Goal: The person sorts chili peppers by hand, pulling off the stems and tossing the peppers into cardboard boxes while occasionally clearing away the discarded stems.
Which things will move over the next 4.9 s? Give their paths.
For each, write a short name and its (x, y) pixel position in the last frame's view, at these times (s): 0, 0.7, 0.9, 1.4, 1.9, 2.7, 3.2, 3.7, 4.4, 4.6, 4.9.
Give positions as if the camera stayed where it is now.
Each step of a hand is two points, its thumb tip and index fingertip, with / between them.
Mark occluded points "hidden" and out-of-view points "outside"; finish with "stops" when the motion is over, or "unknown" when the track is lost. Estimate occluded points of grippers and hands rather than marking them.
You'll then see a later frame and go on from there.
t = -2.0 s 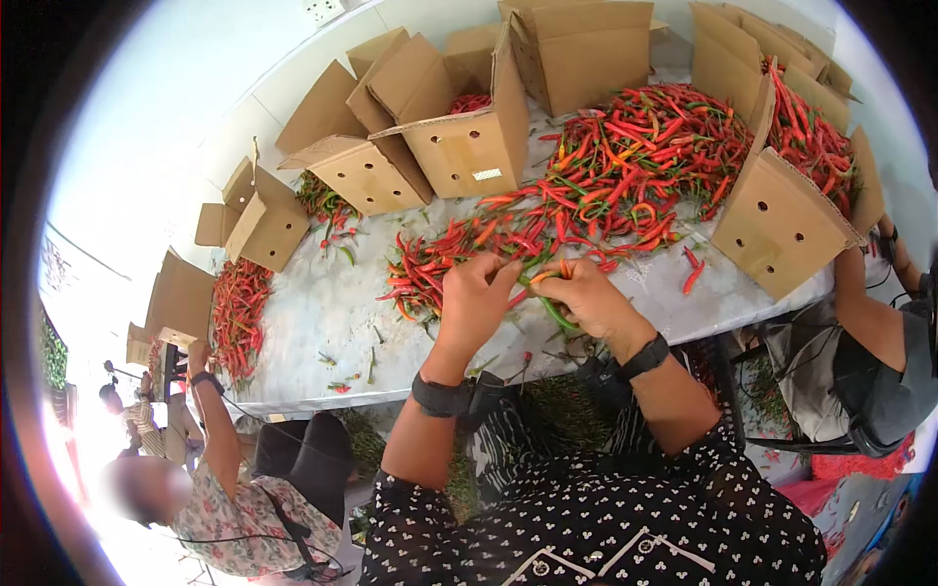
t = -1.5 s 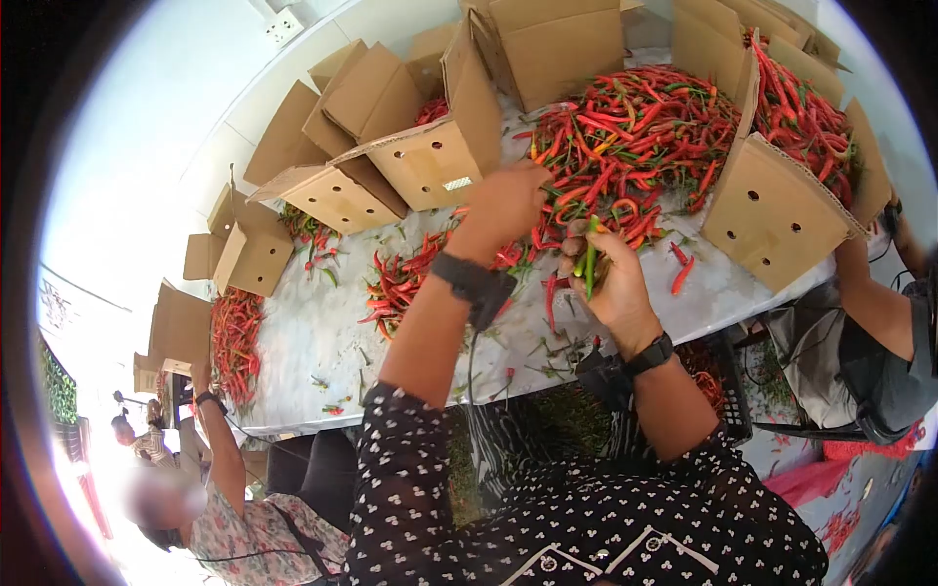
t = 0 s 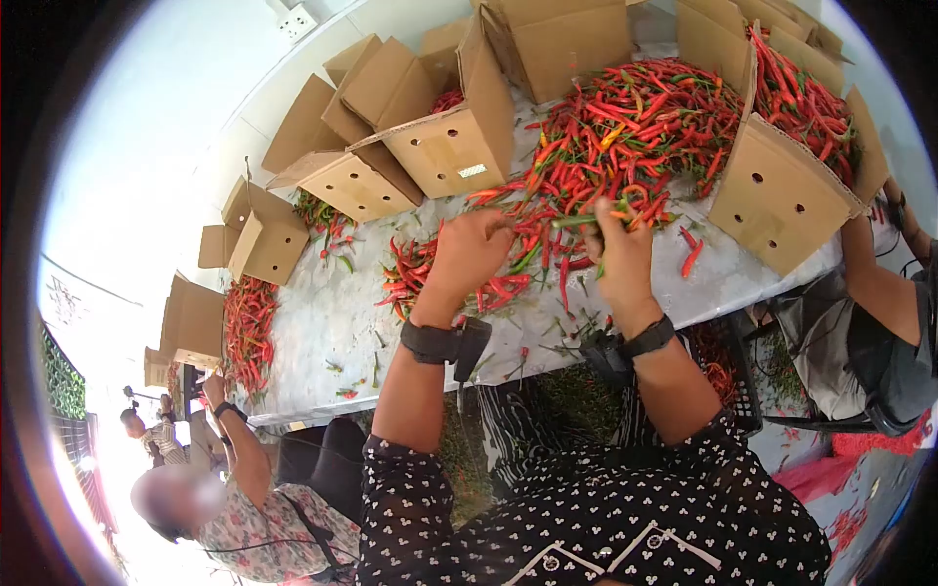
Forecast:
bunch of green chili peppers: (610, 223) (577, 239) (586, 250) (606, 246) (622, 236) (618, 237) (585, 250) (562, 274) (572, 272) (562, 277) (555, 282)
left hand: (506, 230)/(501, 222) (544, 257)/(536, 246) (535, 275)/(526, 266) (528, 281)/(522, 280) (586, 190)/(588, 174) (584, 204)/(571, 202) (555, 240)/(550, 249) (524, 263)/(515, 263) (419, 284)/(427, 270) (453, 294)/(460, 277) (458, 289)/(461, 273)
right hand: (599, 201)/(593, 214) (553, 232)/(557, 241) (571, 222)/(575, 231) (608, 212)/(606, 224) (633, 198)/(626, 212) (627, 201)/(619, 204) (564, 230)/(561, 229) (539, 271)/(537, 272) (556, 246)/(546, 240) (541, 262)/(536, 254) (531, 271)/(528, 264)

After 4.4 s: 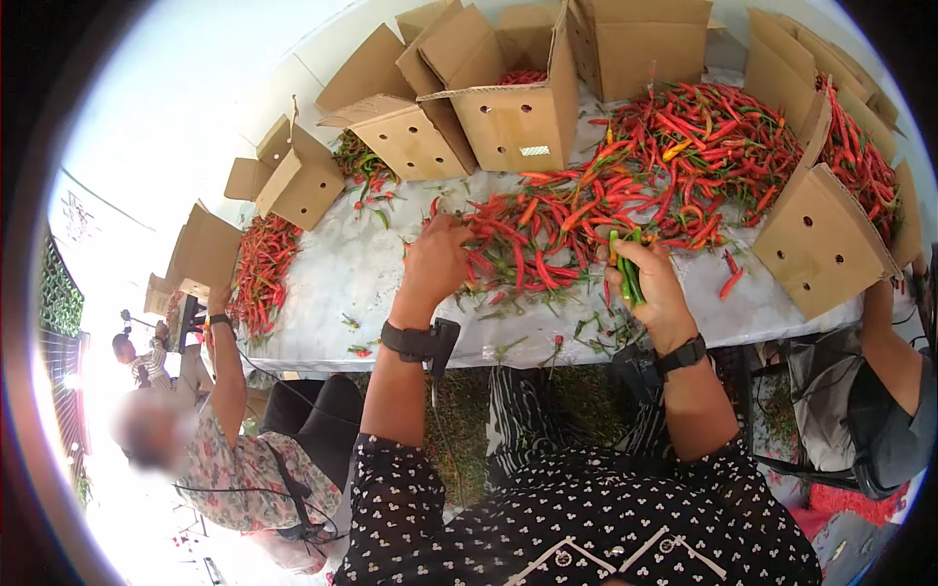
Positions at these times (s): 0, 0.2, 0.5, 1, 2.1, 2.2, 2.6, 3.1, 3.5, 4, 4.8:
bunch of green chili peppers: (627, 270) (616, 273) (610, 277) (581, 282) (599, 283) (601, 283) (595, 285) (582, 282) (609, 280) (597, 281) (581, 295)
left hand: (465, 252)/(476, 239) (500, 269)/(511, 252) (505, 265)/(511, 249) (554, 264)/(541, 270) (510, 276)/(515, 256) (512, 277)/(519, 256) (505, 245)/(499, 229) (558, 262)/(553, 266) (521, 290)/(520, 287) (497, 258)/(492, 248) (536, 261)/(525, 266)
right hand: (618, 241)/(608, 234) (599, 254)/(594, 245) (589, 260)/(586, 253) (557, 284)/(557, 279) (582, 259)/(581, 259) (582, 260)/(583, 260) (575, 273)/(578, 267) (560, 287)/(562, 278) (589, 260)/(588, 261) (585, 263)/(582, 256) (560, 294)/(557, 282)

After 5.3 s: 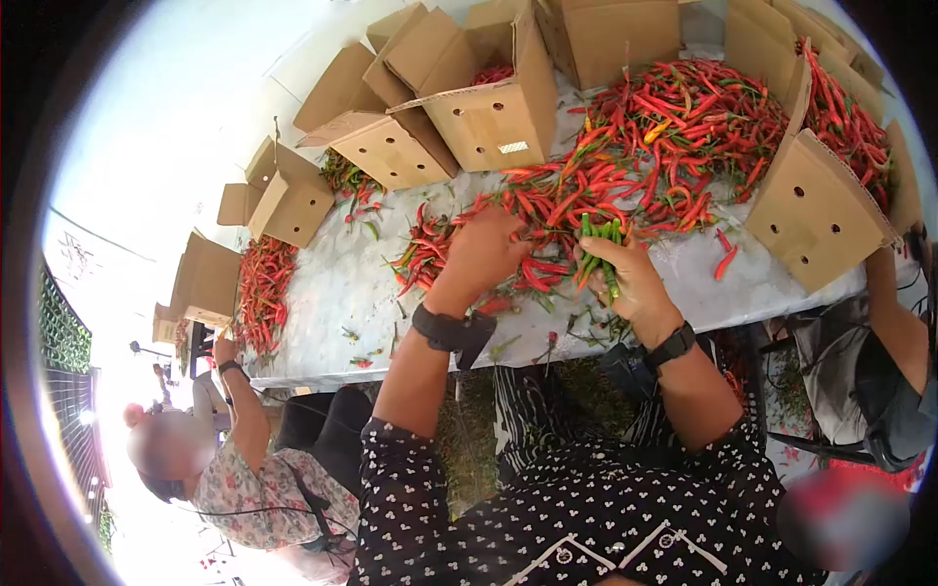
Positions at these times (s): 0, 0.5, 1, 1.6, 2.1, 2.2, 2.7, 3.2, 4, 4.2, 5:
bunch of green chili peppers: (599, 249) (647, 247) (548, 228) (327, 195) hidden hidden hidden hidden hidden hidden hidden
red chili pepper: hidden (496, 306) (483, 300) (435, 334) (447, 341) (462, 354) (508, 281) (532, 267) (593, 259) (727, 302) hidden
small bunch of green and yellowish chili peppers: hidden hidden hidden hidden hidden hidden hidden hidden (443, 291) (465, 295) (503, 305)
left hand: (530, 244)/(524, 230) (494, 285)/(501, 275) (486, 306)/(484, 293) (425, 323)/(422, 313) (437, 331)/(437, 320) (439, 333)/(438, 326) (459, 330)/(458, 341) (399, 278)/(398, 266) (454, 313)/(461, 306) (467, 310)/(472, 309) (496, 334)/(498, 339)
right hand: (586, 241)/(587, 234) (637, 226)/(627, 222) (531, 206)/(529, 213) (326, 179)/(338, 185) (445, 336)/(449, 330) (454, 343)/(458, 338) (508, 262)/(494, 261) (528, 241)/(517, 238) (579, 268)/(578, 273) (709, 304)/(710, 316) (497, 304)/(500, 316)

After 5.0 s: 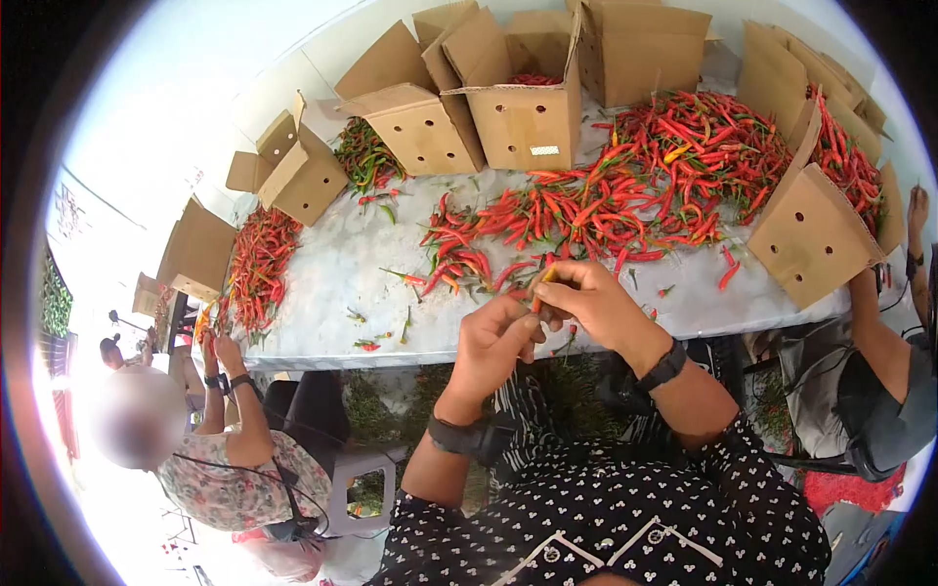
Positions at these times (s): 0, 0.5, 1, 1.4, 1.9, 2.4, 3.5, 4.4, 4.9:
small bunch of green and yellowish chili peppers: (542, 289) (625, 216) (594, 230) (641, 215) (638, 216) (639, 216) (609, 229) (614, 219) (641, 219)
left hand: (532, 317)/(532, 323) (548, 228)/(537, 220) (552, 201)/(547, 202) (610, 192)/(611, 180) (540, 194)/(532, 194) (549, 196)/(547, 190) (560, 184)/(569, 189) (577, 221)/(570, 222) (576, 201)/(568, 199)
right hand: (539, 286)/(538, 300) (623, 199)/(619, 201) (590, 215)/(587, 224) (644, 191)/(639, 194) (643, 189)/(632, 202) (641, 189)/(632, 202) (603, 209)/(601, 213) (595, 215)/(597, 216) (639, 197)/(635, 196)

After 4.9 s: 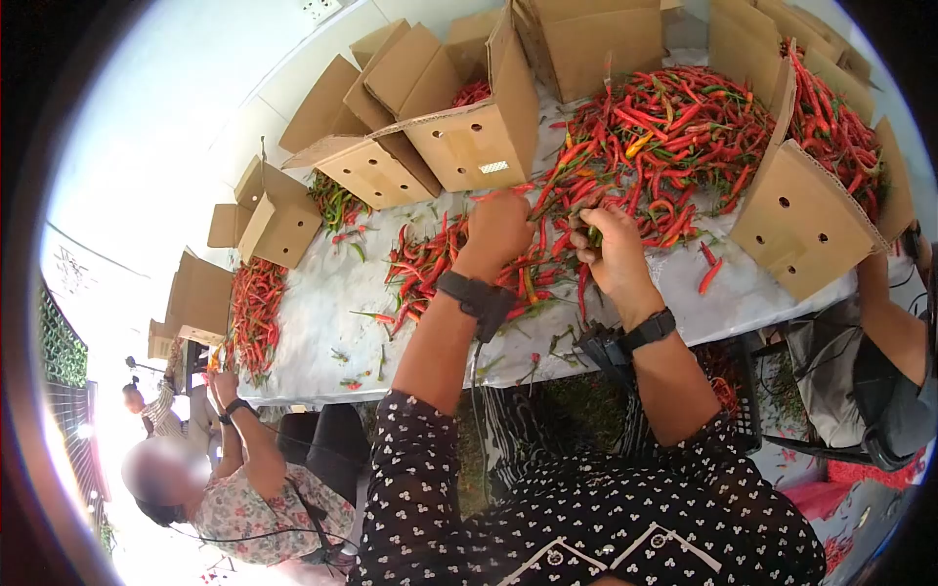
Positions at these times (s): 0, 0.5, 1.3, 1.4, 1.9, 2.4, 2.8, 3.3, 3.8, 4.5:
small bunch of green and yellowish chili peppers: (592, 234) (575, 242) (620, 338) (588, 342) (606, 242) (628, 235) (629, 237) (625, 236) (605, 249) (614, 225)
yellow-orange chili pepper: (638, 145) hidden hidden hidden hidden hidden hidden (459, 214) (463, 217) (468, 222)
left hand: (529, 219)/(522, 216) (531, 250)/(522, 251) (595, 371)/(585, 368) (577, 372)/(570, 367) (516, 271)/(504, 269) (649, 175)/(653, 109) (588, 173)/(599, 153) (464, 236)/(474, 202) (479, 256)/(493, 243) (577, 243)/(558, 239)
right hand: (587, 210)/(583, 209) (572, 211)/(558, 223) (634, 339)/(625, 342) (582, 333)/(581, 336) (611, 200)/(603, 229) (643, 201)/(635, 220) (643, 202)/(633, 219) (640, 205)/(629, 219) (607, 209)/(603, 225) (619, 205)/(620, 219)

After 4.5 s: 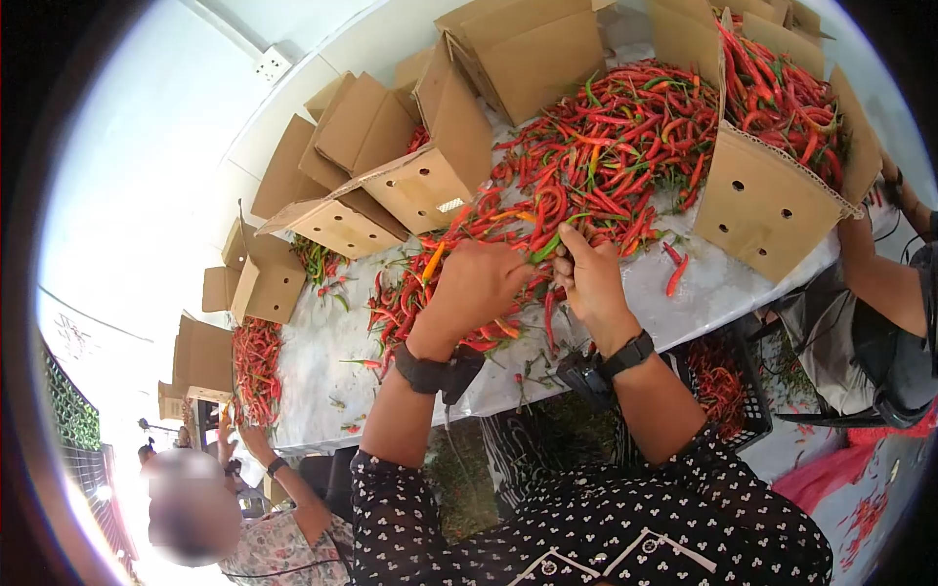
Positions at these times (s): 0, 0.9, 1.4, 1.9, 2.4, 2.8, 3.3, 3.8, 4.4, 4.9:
small bunch of green and yellowish chili peppers: (563, 246) (629, 240) (588, 252) (616, 244) (642, 238) (567, 274) (525, 287) (545, 277) (542, 284) (467, 322)
red-orange chili pepper: hidden hidden (588, 212) (624, 218) (654, 207) (555, 248) (512, 294) (537, 264) (416, 294) (352, 363)
left hand: (529, 271)/(510, 270) (582, 181)/(568, 177) (556, 242)/(549, 238) (556, 201)/(546, 199) (613, 199)/(604, 197) (543, 259)/(544, 238) (494, 287)/(489, 275) (505, 279)/(493, 279) (422, 326)/(434, 323) (363, 390)/(365, 384)
right hand: (565, 225)/(569, 239) (642, 206)/(635, 214) (583, 215)/(584, 225) (619, 214)/(611, 226) (656, 201)/(648, 212) (556, 245)/(556, 248) (507, 295)/(506, 297) (531, 258)/(532, 265) (540, 249)/(530, 266) (461, 299)/(443, 303)

